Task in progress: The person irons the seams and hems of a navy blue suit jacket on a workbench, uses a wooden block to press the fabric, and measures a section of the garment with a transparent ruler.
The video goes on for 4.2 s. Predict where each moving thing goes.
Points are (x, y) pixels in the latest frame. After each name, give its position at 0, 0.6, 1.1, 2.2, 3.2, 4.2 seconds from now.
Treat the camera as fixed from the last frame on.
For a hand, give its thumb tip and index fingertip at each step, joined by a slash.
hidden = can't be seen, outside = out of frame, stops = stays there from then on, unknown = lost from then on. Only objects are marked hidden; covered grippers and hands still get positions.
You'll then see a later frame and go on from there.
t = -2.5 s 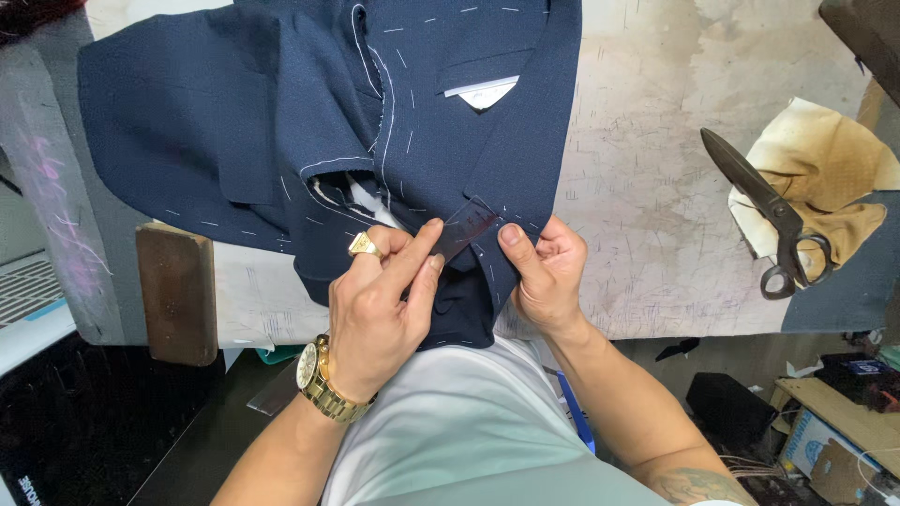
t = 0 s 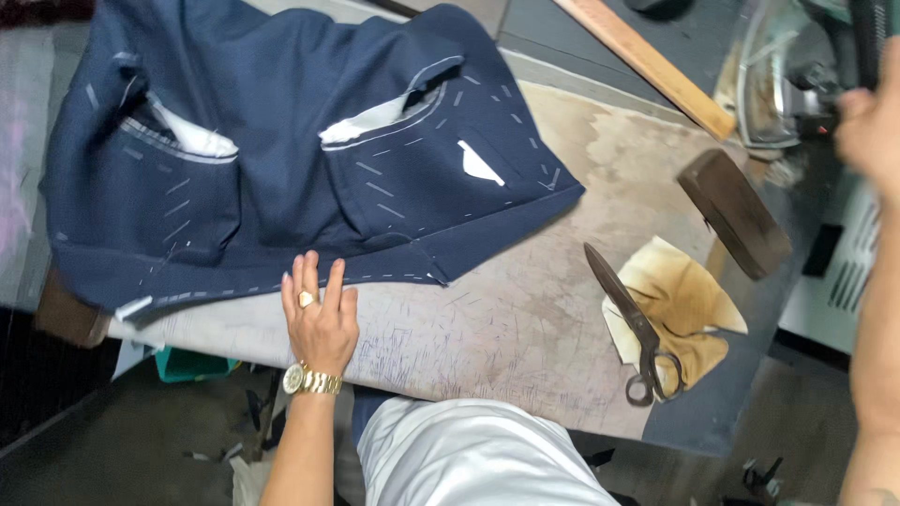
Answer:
navy blue suit jacket: (288, 148) (292, 149) (285, 147) (291, 180) (279, 190) (281, 146)
steam iron with teal hose: (802, 77) (668, 315) (585, 313) stops
left hand: (352, 287)/(343, 261) (380, 284)/(392, 270) (412, 263)/(428, 252) (417, 262)/(433, 252) (416, 272)/(432, 262) (419, 278)/(437, 272)
right hand: (850, 81)/(859, 68) (697, 294)/(709, 317) (564, 315)/(579, 293) (439, 279)/(441, 278) (435, 288)/(435, 284) (569, 300)/(588, 290)

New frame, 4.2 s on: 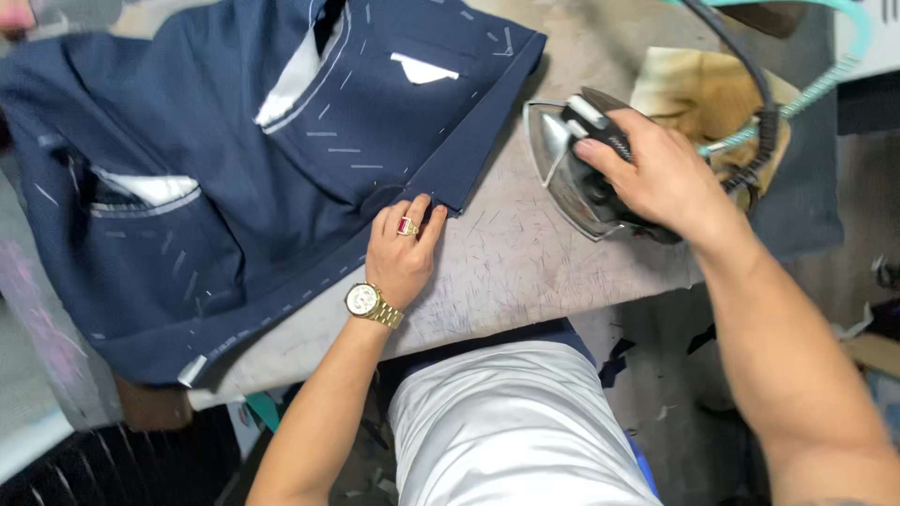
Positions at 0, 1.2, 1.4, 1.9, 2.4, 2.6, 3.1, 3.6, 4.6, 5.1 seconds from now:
navy blue suit jacket: (239, 169) (251, 170) (242, 168) (247, 180) stops
steam iron with teal hose: (605, 169) (482, 255) (483, 254) (509, 253) (493, 256) (486, 255) (481, 256) (485, 252) (532, 253) (607, 236)
dark wooden pressing block: (152, 403) (152, 403) (152, 403) (143, 390) (91, 419) (122, 374) (373, 278) (376, 276) (425, 246) (436, 249)
left hand: (427, 223)/(441, 209) (413, 238)/(425, 232) (395, 266)/(413, 255) (191, 391)/(146, 390) (140, 426)/(57, 444) (172, 394)/(119, 390) (377, 315)/(362, 279) (381, 304)/(373, 269) (448, 271)/(423, 242) (462, 274)/(437, 245)
right hand: (576, 154)/(594, 137) (457, 227)/(490, 238) (456, 230)/(491, 241) (477, 222)/(511, 235) (458, 225)/(494, 240) (456, 226)/(492, 246) (459, 229)/(490, 241) (456, 228)/(488, 240) (503, 257)/(537, 258) (477, 194)/(451, 184)

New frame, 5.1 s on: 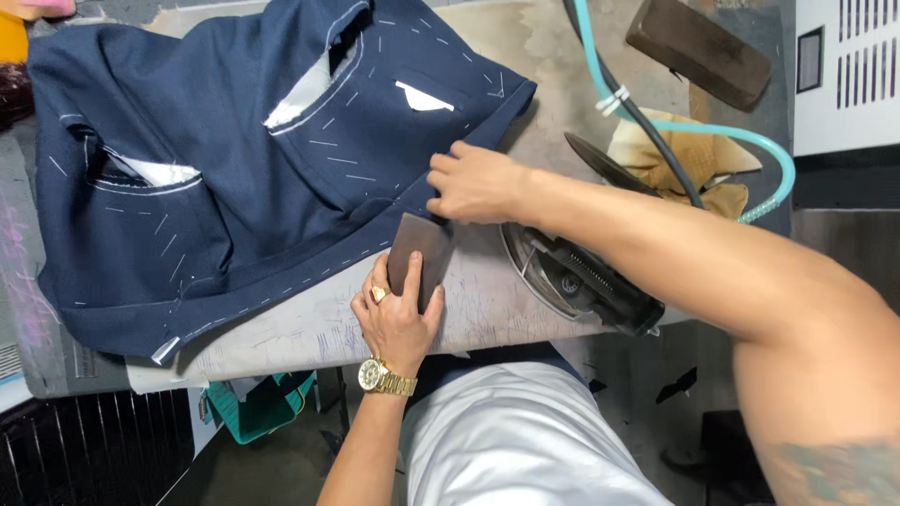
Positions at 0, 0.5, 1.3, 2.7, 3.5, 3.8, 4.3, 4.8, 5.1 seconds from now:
navy blue suit jacket: (253, 176) (259, 170) (254, 176) hidden (270, 131) (286, 138) (272, 140) (265, 149) (267, 150)
dark wooden pressing block: (418, 260) (437, 260) (443, 258) (420, 314) (213, 357) stops
left hand: (438, 286)/(418, 256) (458, 286)/(435, 255) (466, 282)/(438, 251) (407, 360)/(399, 315) (253, 284)/(255, 268) (241, 298)/(246, 276) (236, 288)/(250, 274) stops
right hand: (463, 215)/(439, 203) (444, 205)/(442, 202) (443, 72)/(447, 52) unknown

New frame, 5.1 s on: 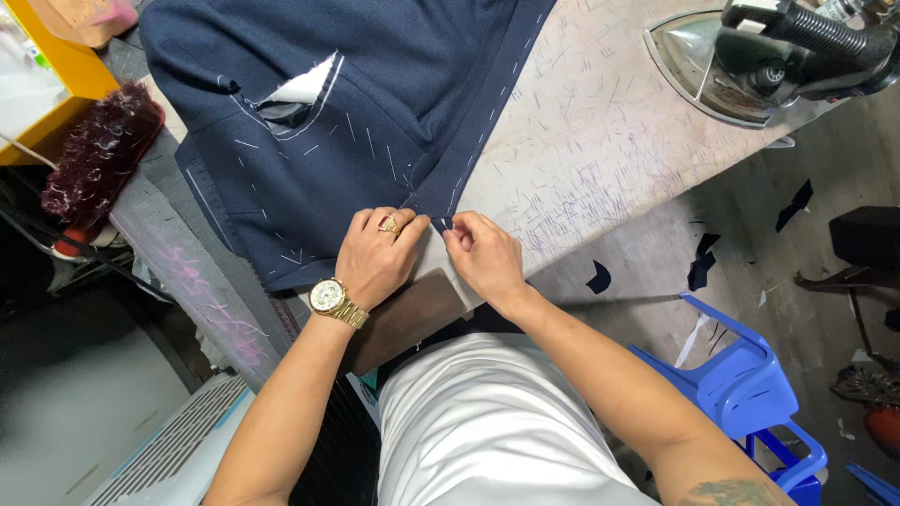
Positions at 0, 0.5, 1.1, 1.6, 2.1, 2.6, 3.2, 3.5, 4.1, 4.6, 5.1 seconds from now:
navy blue suit jacket: (373, 91) (371, 97) (376, 74) (388, 61) (384, 52) (377, 89) (378, 93) (376, 95) (375, 94) (375, 85) (380, 59)
left hand: (416, 236)/(429, 221) (424, 240)/(435, 232) (427, 244)/(443, 232) (432, 234)/(449, 225) (433, 226)/(450, 218) (431, 235)/(440, 226) (428, 234)/(435, 224) (430, 235)/(438, 224) (432, 241)/(440, 229) (437, 241)/(445, 231) (438, 239)/(454, 226)
right hand: (448, 234)/(453, 226) (455, 239)/(454, 235) (461, 263)/(459, 259) (510, 139)/(512, 122) (529, 27)/(542, 0) (452, 266)/(450, 257) (450, 266)/(452, 261) (451, 267)/(453, 262) (460, 263)/(462, 258) (464, 268)/(467, 264) (766, 41)/outside

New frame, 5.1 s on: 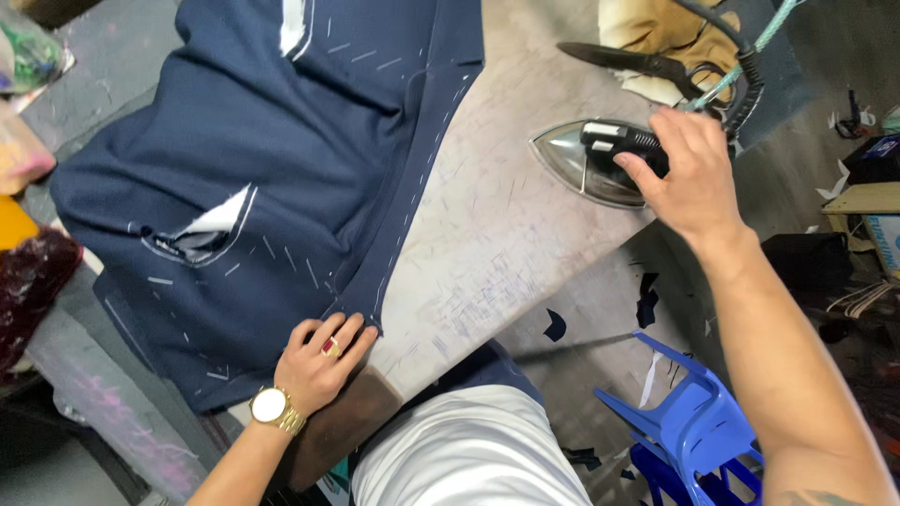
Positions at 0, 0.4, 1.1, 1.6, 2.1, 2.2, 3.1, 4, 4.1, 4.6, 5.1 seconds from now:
navy blue suit jacket: (288, 190) (288, 194) (279, 213) (278, 219) (274, 223) (273, 226) (284, 206) (281, 216) (281, 220) (275, 215) (275, 215)
steam iron with teal hose: (619, 162) (586, 194) (542, 253) (542, 253) (473, 324) (459, 337) (431, 358) (416, 370) (414, 369) (414, 364) (417, 361)
dark wooden pressing block: (342, 424) (342, 424) (342, 424) (342, 424) (342, 424) (342, 424) (342, 424) (342, 424) (342, 424) (350, 405) (329, 399)
left hand: (357, 346)/(373, 330) (353, 341)/(371, 327) (354, 347)/(364, 333) (356, 348)/(366, 335) (355, 346)/(364, 337) (354, 345)/(364, 336) (366, 327)/(374, 323) (362, 301)/(374, 292) (351, 306)/(364, 294) (341, 414)/(338, 400) (340, 436)/(309, 401)
right hand: (616, 157)/(647, 126) (588, 207)/(596, 162) (380, 370)/(377, 361) (446, 318)/(453, 309) (463, 346)/(466, 308) (457, 362)/(459, 324) (412, 391)/(420, 347) (383, 392)/(415, 361) (383, 392)/(417, 366) (380, 388)/(421, 374) (385, 388)/(427, 370)

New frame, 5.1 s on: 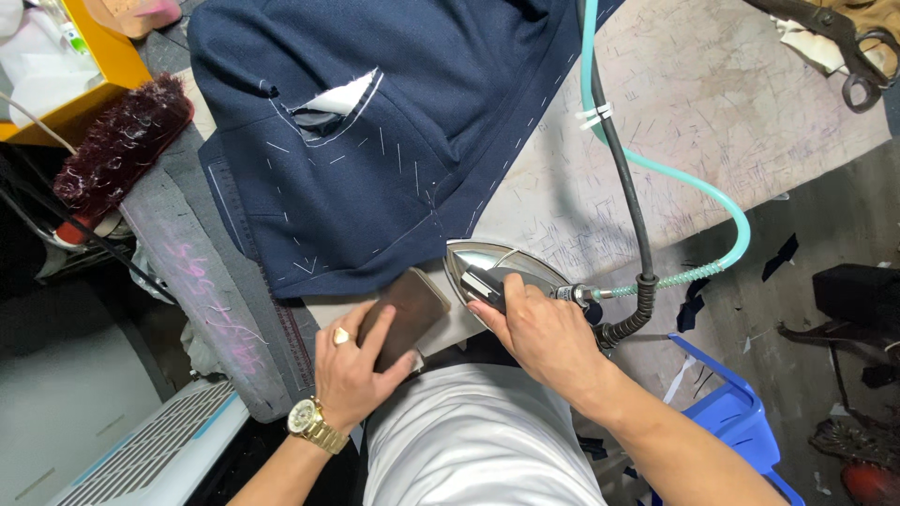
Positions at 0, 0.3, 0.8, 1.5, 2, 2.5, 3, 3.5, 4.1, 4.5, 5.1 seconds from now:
navy blue suit jacket: (408, 105) (408, 105) (408, 105) (408, 105) (408, 105) (408, 105) (408, 105) (408, 105) (408, 105) (408, 105) (450, 45)
steam iron with teal hose: (513, 288) (511, 290) (507, 287) (517, 289) (517, 286) (517, 287) (521, 307) (672, 272) (739, 165) (739, 165) (782, 37)
dark wooden pressing block: (395, 320) (393, 326) (386, 347) (522, 187) (521, 186) (519, 188) (515, 210) (513, 230) (510, 234) (512, 253) (559, 228)
left hand: (414, 352)/(391, 310) (403, 346)/(392, 311) (392, 368)/(386, 329) (477, 224)/(497, 182) (465, 231)/(497, 182) (457, 229)/(486, 193) (456, 256)/(480, 213) (460, 271)/(468, 238) (478, 275)/(465, 251) (481, 284)/(468, 259) (576, 82)/(583, 59)
right hand: (473, 311)/(517, 301) (473, 308)/(516, 304) (474, 308)/(514, 305) (475, 306)/(514, 308) (475, 304)/(514, 307) (476, 304)/(515, 307) (490, 328)/(528, 327) (668, 258)/(680, 260) (493, 274)/(468, 236) (567, 225)/(577, 196) (765, 42)/outside

